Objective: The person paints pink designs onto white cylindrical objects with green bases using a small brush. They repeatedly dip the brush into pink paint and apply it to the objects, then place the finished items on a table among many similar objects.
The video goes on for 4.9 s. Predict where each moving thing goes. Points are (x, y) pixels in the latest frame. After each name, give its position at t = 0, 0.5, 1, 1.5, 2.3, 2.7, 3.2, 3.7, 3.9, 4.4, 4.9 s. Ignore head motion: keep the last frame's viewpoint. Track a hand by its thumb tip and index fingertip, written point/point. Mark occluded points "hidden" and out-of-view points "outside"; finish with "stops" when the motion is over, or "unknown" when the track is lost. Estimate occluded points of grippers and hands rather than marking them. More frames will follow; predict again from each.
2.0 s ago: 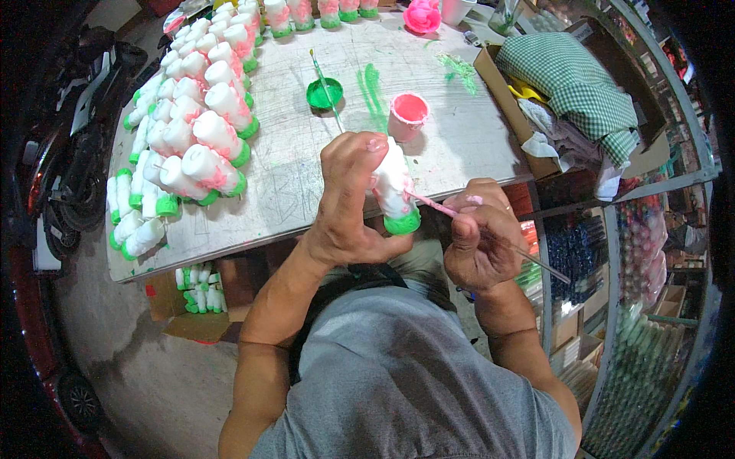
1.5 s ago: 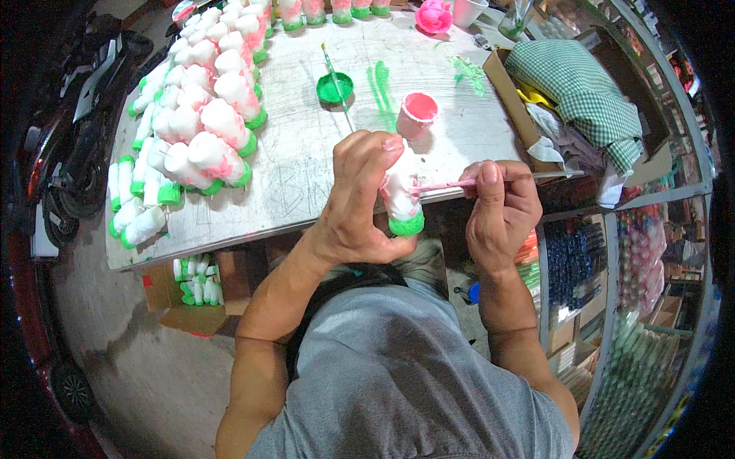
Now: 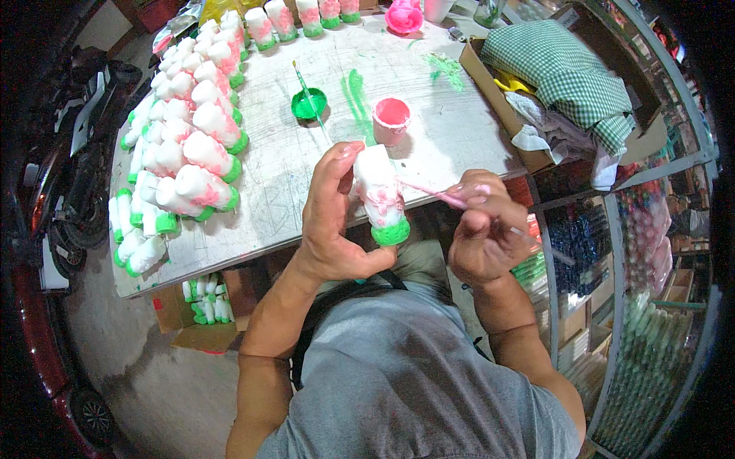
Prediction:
white candle with green base: (381, 195) (375, 196) (358, 180) (345, 178) (354, 175) (359, 184) (369, 193) (360, 208) (366, 213) (362, 206) (369, 211)
pink paintbrush with clear handle: (459, 203) (457, 191) (455, 120) (422, 72) (421, 153) (413, 210) (444, 182) (417, 223) (431, 180) (417, 233) (431, 196)
left hand: (389, 237)/(350, 147) (383, 243)/(338, 140) (367, 230)/(321, 129) (344, 230)/(323, 116) (367, 211)/(323, 129) (375, 217)/(328, 137) (377, 225)/(347, 140) (369, 243)/(346, 157) (372, 246)/(355, 159) (372, 242)/(351, 162) (379, 245)/(344, 167)
right hand: (462, 212)/(474, 200) (472, 188)/(468, 182) (467, 112)/(471, 111) (409, 71)/(415, 70) (427, 148)/(432, 143) (390, 214)/(409, 206) (451, 176)/(455, 168) (402, 223)/(415, 213) (421, 178)/(428, 171) (389, 246)/(411, 225) (445, 194)/(447, 187)

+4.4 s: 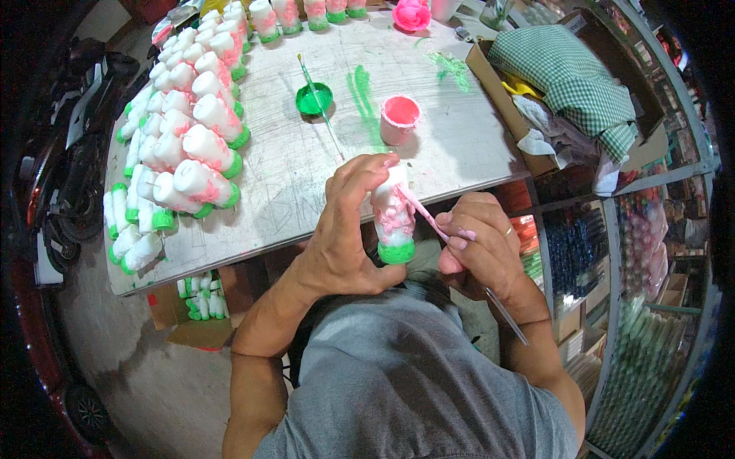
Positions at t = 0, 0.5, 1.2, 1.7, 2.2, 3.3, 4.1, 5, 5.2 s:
white candle with green base: (393, 215) (401, 220) (384, 229) (393, 220) (408, 222) (421, 222) (430, 218) (447, 217) (458, 215)
pink paintbrush with clear handle: (452, 246) (470, 209) (450, 232) (458, 245) (482, 207) (492, 204) (484, 245) (520, 192) (534, 190)
left hand: (397, 251)/(388, 168) (404, 254)/(382, 174) (388, 254)/(381, 175) (397, 251)/(390, 165) (409, 255)/(405, 166) (418, 254)/(423, 166) (426, 248)/(437, 165) (441, 250)/(450, 161) (453, 246)/(457, 160)
right hand: (422, 257)/(448, 238) (486, 208)/(486, 201) (438, 225)/(446, 218) (435, 248)/(456, 235) (490, 202)/(492, 194) (509, 203)/(504, 195) (467, 259)/(483, 242) (531, 184)/(523, 180) (545, 185)/(532, 179)

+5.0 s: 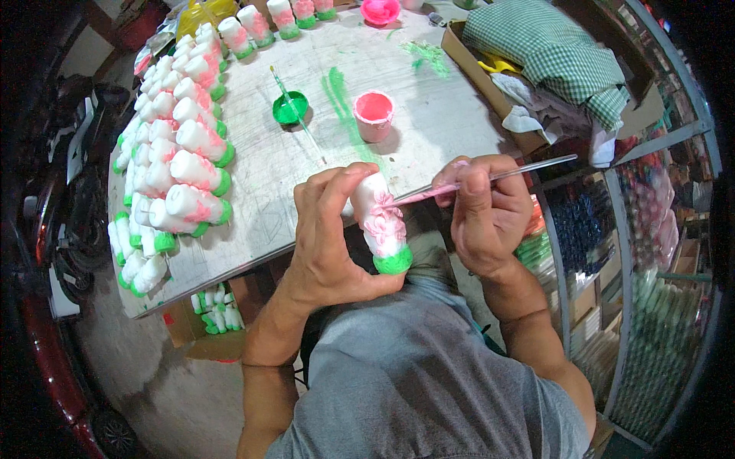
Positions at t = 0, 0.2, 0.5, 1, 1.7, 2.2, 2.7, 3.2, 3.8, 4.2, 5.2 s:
white candle with green base: (381, 223) (380, 222) (375, 210) (377, 218) (380, 202) (368, 209) (376, 183) (329, 9) outside outside outside
pink paintbrush with clear handle: (459, 186) (478, 180) (495, 187) (421, 159) (344, 188) (333, 193) (349, 127) outside hidden hidden hidden
left hand: (390, 255)/(363, 167) (403, 249)/(372, 165) (405, 255)/(353, 157) (377, 320)/(270, 179) (324, 308)/(216, 211) (323, 286)/(240, 215) (311, 253)/(265, 216) unknown
right hand: (469, 175)/(464, 171) (488, 173)/(476, 168) (521, 203)/(510, 169) (398, 314)/(408, 172) (346, 309)/(327, 198) (342, 307)/(312, 211) (310, 188)/(306, 148) outside outside outside outside

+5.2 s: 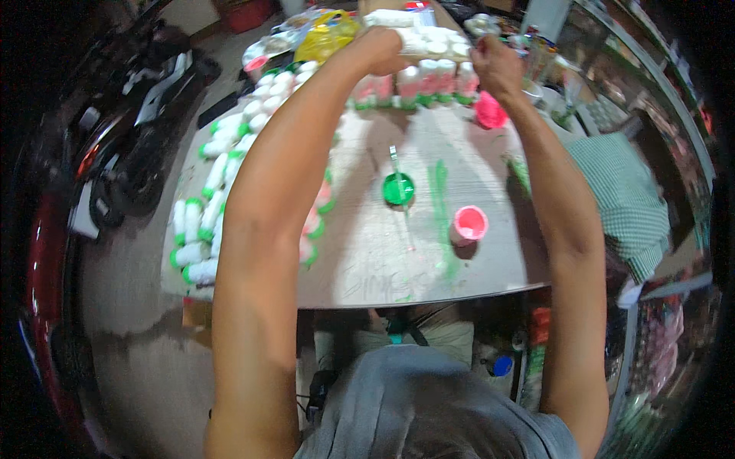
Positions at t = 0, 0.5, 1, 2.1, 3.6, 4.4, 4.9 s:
pink paintbrush with clear handle: hidden (153, 190) (112, 254) (554, 405) (512, 246) (499, 306) (501, 311)
white candle with green base: hidden hidden hidden (503, 424) (441, 301) (447, 300) (452, 306)
left hand: (410, 68)/(396, 56) (154, 178)/(153, 161) (155, 239)/(153, 225) (485, 455)/(509, 355) (438, 325)/(442, 269) (443, 323)/(447, 269) (446, 331)/(452, 274)
right hand: (472, 52)/(480, 45) (139, 200)/(144, 161) (121, 272)/(111, 253) (491, 437)/(542, 426) (518, 240)/(509, 242) (511, 306)/(505, 301) (508, 308)/(504, 305)

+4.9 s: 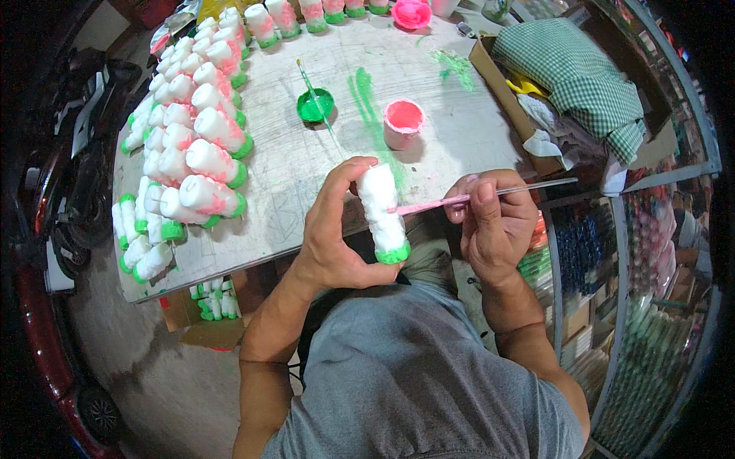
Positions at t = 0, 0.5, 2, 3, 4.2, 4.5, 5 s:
pink paintbrush with clear handle: (466, 199) (477, 190) (456, 234) (447, 271) (450, 273) (462, 236) (470, 236)
white candle with green base: (384, 213) (405, 213) hidden (380, 237) (380, 237) (393, 237) (398, 235)
left hand: (392, 256)/(363, 160) (414, 254)/(386, 164) unknown
right hand: (476, 189)/(469, 188) (490, 178)/(478, 180) (465, 240)/(458, 226) (439, 279)/(447, 263) (451, 273)/(454, 263) (475, 232)/(469, 226) (474, 230)/(472, 225)

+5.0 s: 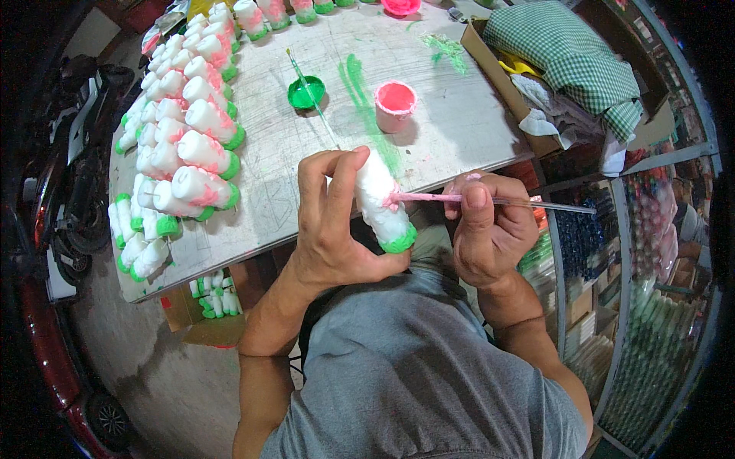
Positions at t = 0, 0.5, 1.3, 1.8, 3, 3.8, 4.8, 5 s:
pink paintbrush with clear handle: (462, 199) (459, 229) (472, 218) (423, 62) (459, 130) (469, 162) (491, 161) (494, 164)
white candle with green base: (384, 203) (382, 209) (386, 214) (365, 194) (382, 180) (383, 200) (414, 201) (417, 204)
left hand: (391, 233)/(365, 146) (393, 242)/(363, 150) (393, 251)/(374, 156) (383, 238)/(340, 134) (392, 223)/(361, 119) (389, 242)/(368, 140) (419, 243)/(402, 143) (422, 246)/(404, 143)
right hand: (465, 191)/(463, 187) (459, 234)/(466, 214) (474, 216)/(474, 205) (401, 74)/(413, 64) (471, 121)/(462, 122) (476, 158)/(473, 152) (505, 146)/(491, 146) (509, 150)/(494, 152)

